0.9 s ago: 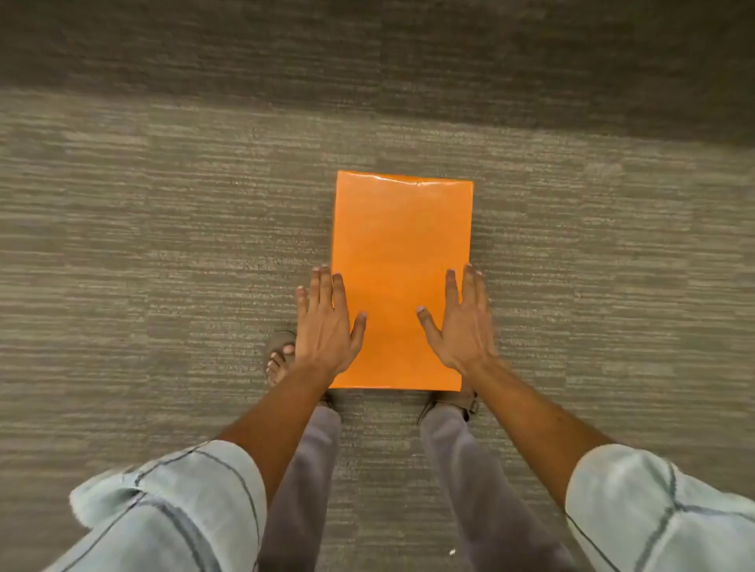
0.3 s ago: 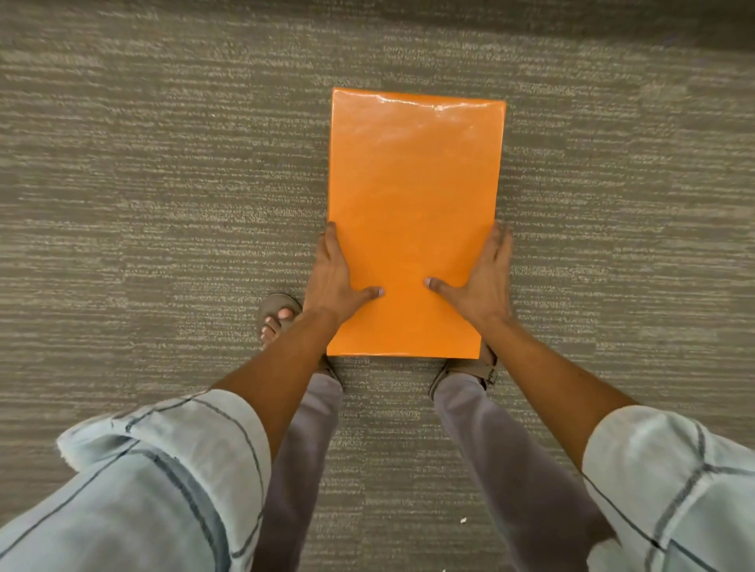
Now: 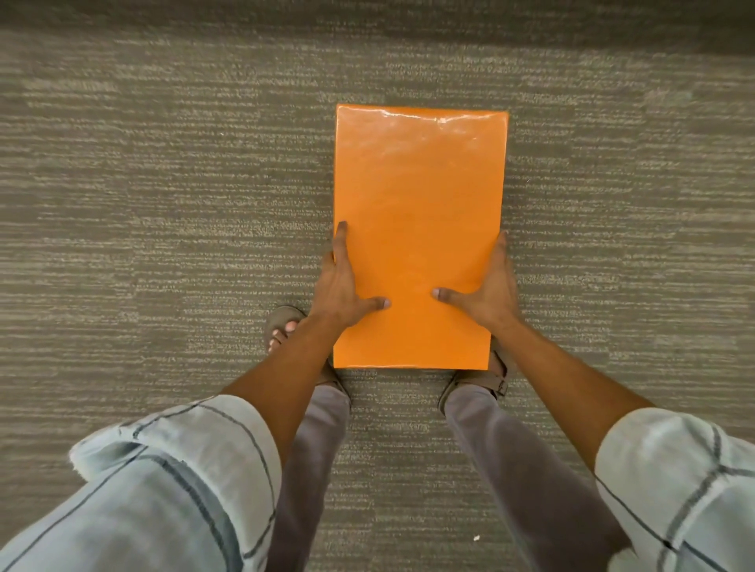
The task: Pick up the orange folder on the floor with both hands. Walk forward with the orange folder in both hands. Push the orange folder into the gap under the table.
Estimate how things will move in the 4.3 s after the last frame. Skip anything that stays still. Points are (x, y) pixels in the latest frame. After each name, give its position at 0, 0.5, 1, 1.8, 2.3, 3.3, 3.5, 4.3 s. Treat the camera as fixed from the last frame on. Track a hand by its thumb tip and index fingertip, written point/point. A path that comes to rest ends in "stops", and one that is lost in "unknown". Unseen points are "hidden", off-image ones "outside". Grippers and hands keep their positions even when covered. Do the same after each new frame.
orange box-shaped folder: (416, 237) (431, 65) outside outside outside outside outside outside
left hand: (392, 303)/(342, 222) (390, 179)/(322, 28) outside outside outside outside outside outside
right hand: (432, 289)/(507, 231) (462, 147)/(569, 45) outside outside outside outside outside outside

